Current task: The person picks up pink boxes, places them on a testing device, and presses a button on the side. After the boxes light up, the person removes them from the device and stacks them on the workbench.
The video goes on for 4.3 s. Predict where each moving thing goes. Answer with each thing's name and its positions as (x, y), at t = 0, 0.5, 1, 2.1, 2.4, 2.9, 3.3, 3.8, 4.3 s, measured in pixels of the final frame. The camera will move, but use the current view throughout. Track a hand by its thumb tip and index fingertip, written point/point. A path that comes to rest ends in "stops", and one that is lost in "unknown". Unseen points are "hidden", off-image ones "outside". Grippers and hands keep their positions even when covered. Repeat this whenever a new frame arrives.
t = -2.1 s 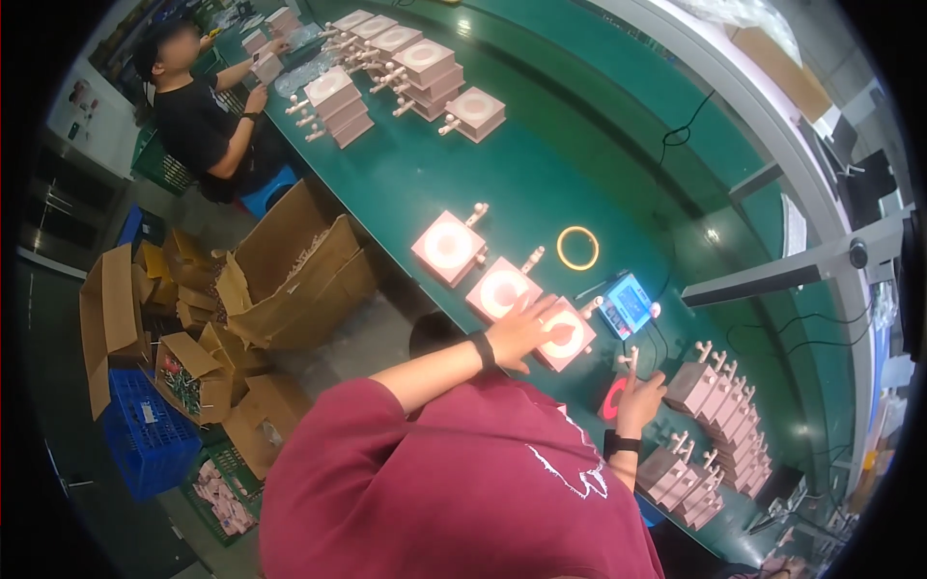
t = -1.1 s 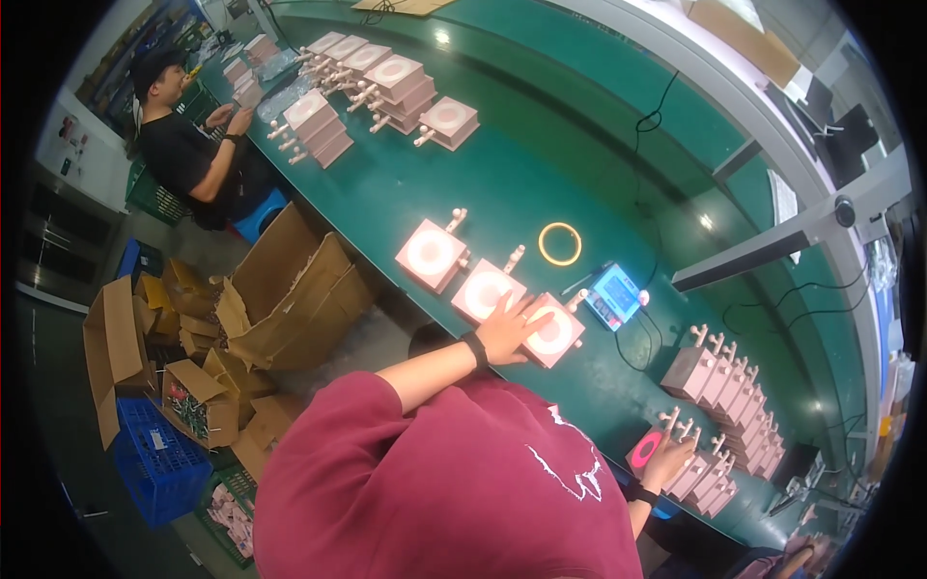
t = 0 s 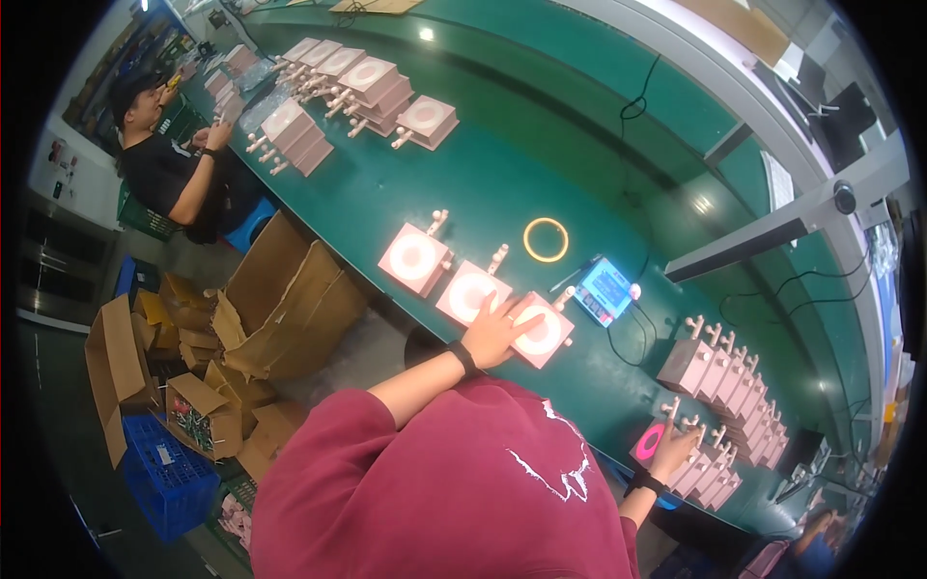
pink box with ring light: (472, 295) (472, 295) (472, 295) (481, 299) (522, 320) (570, 369) (575, 372) (566, 367) (565, 369)
left hand: (515, 349)/(543, 316) (511, 348)/(543, 322) (504, 348)/(533, 304) (462, 317)/(496, 289) (500, 336)/(531, 320) (545, 383)/(569, 395) (552, 385)/(583, 392) (542, 391)/(580, 362) (540, 392)/(580, 362)
right hand: (670, 423)/(699, 424) (657, 439)/(688, 432) (660, 440)/(685, 430) (673, 417)/(694, 410) (617, 391)/(643, 354) (580, 400)/(604, 354) (597, 392)/(619, 358) (582, 376)/(612, 336) (574, 376)/(600, 340)

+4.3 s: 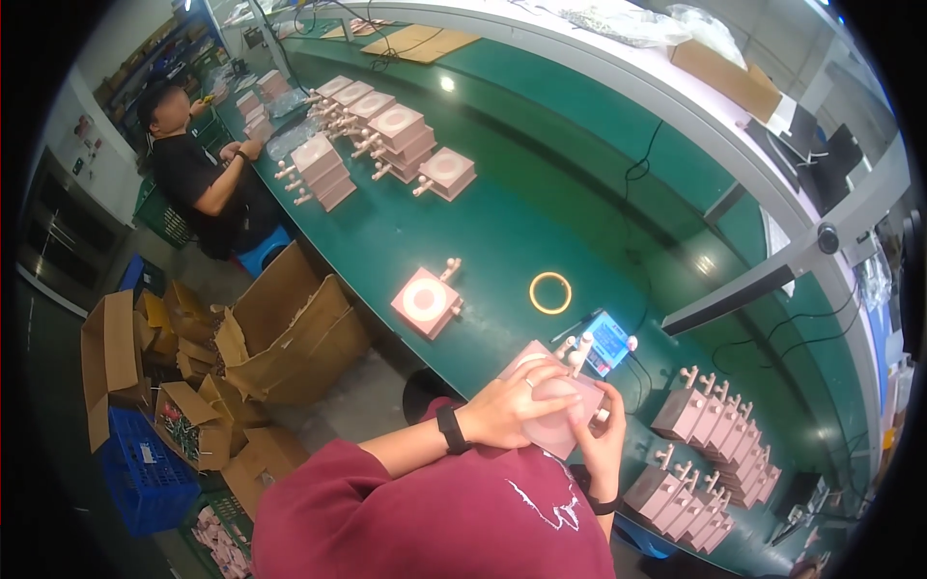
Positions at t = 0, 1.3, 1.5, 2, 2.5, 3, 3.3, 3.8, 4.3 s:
pink box with ring light: (562, 410) (611, 446) (593, 423) (554, 384) (566, 405) (601, 399) (639, 412) (635, 413) (615, 441)
left hand: (537, 431)/(577, 403) (593, 272)/(601, 226) (557, 395)/(571, 349) (539, 374)/(536, 334) (558, 387)/(558, 353) (161, 210)/(168, 201) (158, 281)/(164, 269) (167, 274)/(173, 264) (381, 327)/(379, 326)
right hand: (571, 416)/(596, 385) (627, 459)/(642, 444) (610, 439)/(631, 411) (610, 397)/(606, 384) (615, 413)/(609, 407) (625, 377)/(602, 357) (652, 395)/(633, 371) (644, 421)/(636, 400) (648, 427)/(629, 409)

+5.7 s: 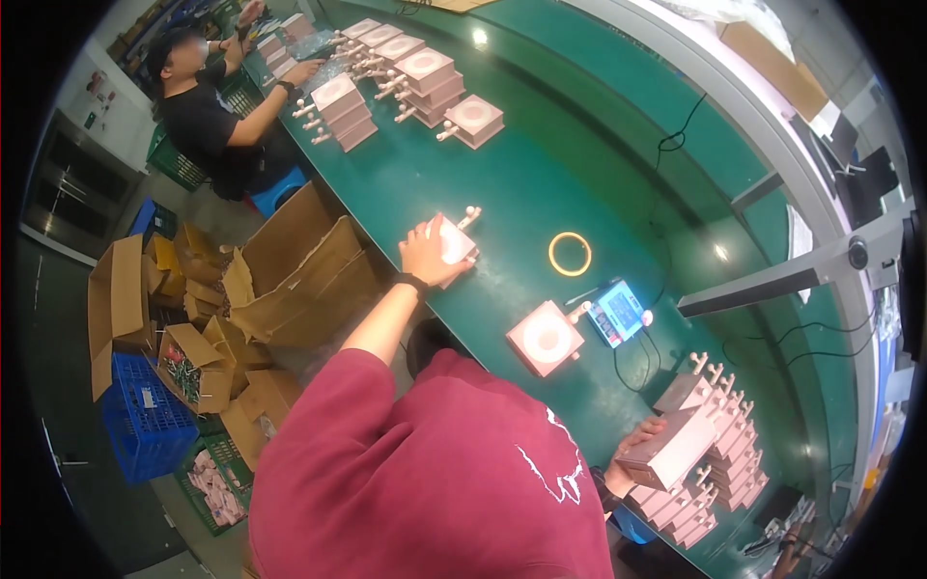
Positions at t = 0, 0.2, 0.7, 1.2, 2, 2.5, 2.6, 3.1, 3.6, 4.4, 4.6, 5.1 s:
pink box with ring light: (669, 449) (671, 453) (669, 463) (637, 437) (612, 397) (608, 420) (611, 425) (623, 466) (631, 460) (637, 459) (637, 461) (642, 451)
pink box with ring light: (450, 248) (449, 253) (481, 286) (488, 281) (488, 281) (488, 281) (488, 281) (489, 289) stops
left hand: (465, 266)/(437, 215) (468, 268)/(439, 217) (498, 299)/(471, 249) (557, 354)/(558, 292) (570, 355)/(582, 324) (584, 372)/(600, 346) (589, 377)/(605, 348) (493, 294)/(498, 246) (505, 310)/(508, 274) (498, 307)/(507, 272) (498, 307)/(508, 274) (463, 318)/(515, 267)
right hand: (672, 443)/(666, 417) (675, 445)/(673, 422) (668, 454)/(667, 430) (669, 455)/(673, 439) (621, 430)/(634, 406) (640, 396)/(612, 378) (637, 399)/(618, 385) (654, 466)/(640, 465) (665, 457)/(652, 463) (672, 456)/(664, 461) (671, 455)/(663, 461) (674, 440)/(665, 450)

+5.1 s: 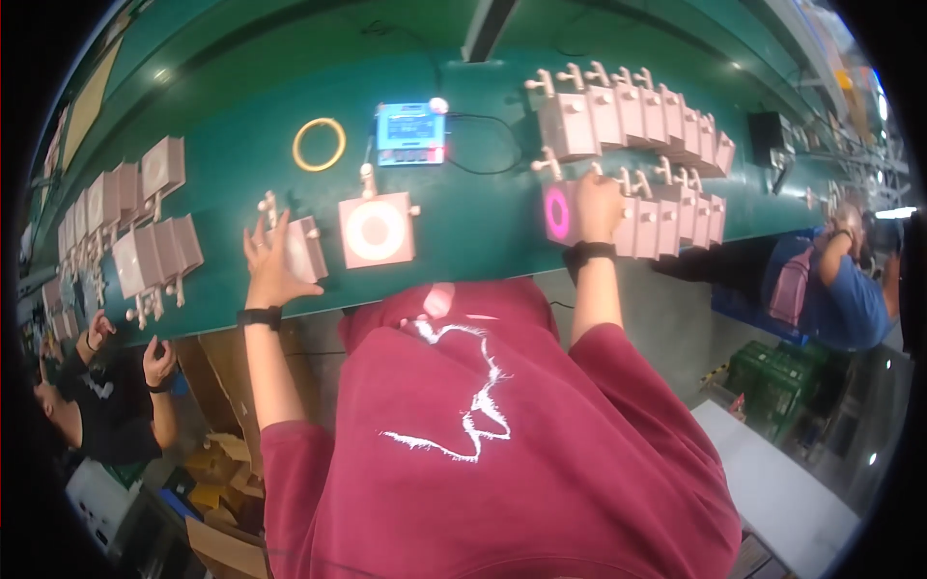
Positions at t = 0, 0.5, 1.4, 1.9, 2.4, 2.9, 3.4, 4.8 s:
pink box with ring light: (624, 227) (633, 215) (648, 217) (656, 225) stops
pink box with ring light: (566, 211) (576, 209) (607, 223) (623, 219) (636, 221) stops
pink box with ring light: (300, 252) (303, 246) (298, 247) (292, 238) (373, 250) (389, 245) (416, 232) (571, 236)
pink box with ring light: (138, 261) (138, 261) (138, 261) (138, 261) (138, 261) (138, 261) (138, 261) (307, 246)
left hand: (311, 289)/(289, 213) (299, 281)/(280, 212) (300, 277)/(282, 218) (320, 265)/(263, 210) (390, 274)/(364, 200) (404, 275)/(389, 203) (426, 276)/(390, 167) (328, 243)/(299, 212)
right hand: (589, 170)/(593, 184) (565, 222)/(610, 212) (604, 235)/(636, 232) (618, 215)/(659, 208) (422, 221)/(422, 213) (441, 204)/(444, 220) (459, 167)/(441, 168) (629, 224)/(600, 204)

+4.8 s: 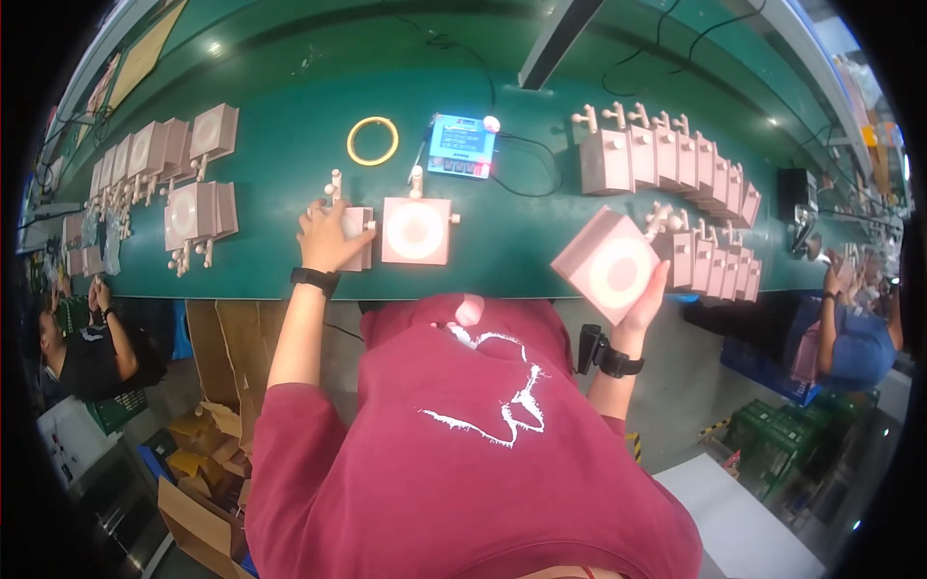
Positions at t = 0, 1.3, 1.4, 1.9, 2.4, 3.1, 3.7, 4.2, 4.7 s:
pink box with ring light: (611, 266) (634, 259) (636, 254) stops
pink box with ring light: (416, 230) (416, 230) (416, 230) (416, 230) (464, 246) (485, 263) (483, 264) (476, 263) (455, 260)
pink box with ring light: (349, 237) (393, 239) (397, 238) (393, 236) (380, 231) (378, 222) stops
left hand: (370, 238)/(346, 203) (417, 232)/(388, 205) (420, 231)/(392, 204) (421, 232)/(392, 202) (445, 262)/(442, 204) (468, 284)/(451, 232) (472, 284)/(450, 221) (466, 293)/(441, 214) (449, 298)/(414, 212)
right hand: (667, 263)/(641, 240) (644, 232)/(673, 231) (641, 228)/(672, 225) (501, 240)/(516, 210) (478, 244)/(485, 218) (518, 294)/(523, 231) (518, 275)/(530, 216) (506, 262)/(506, 211) (527, 226)/(519, 209)

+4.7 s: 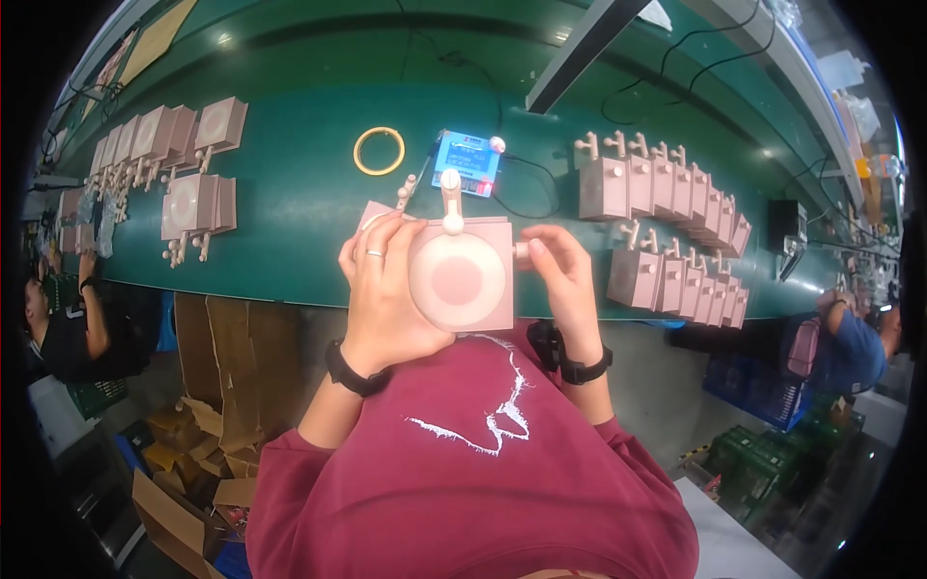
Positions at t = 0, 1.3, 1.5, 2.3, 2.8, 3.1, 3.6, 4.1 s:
pink box with ring light: (458, 274) (462, 278) (456, 277) (473, 287) (485, 268) (455, 261) (382, 281) (399, 277)
left hand: (449, 311)/(424, 224) (450, 311)/(424, 228) (446, 312)/(423, 229) (457, 315)/(441, 234) (457, 310)/(436, 227) (443, 316)/(403, 237) (385, 330)/(337, 273) (393, 324)/(359, 263)

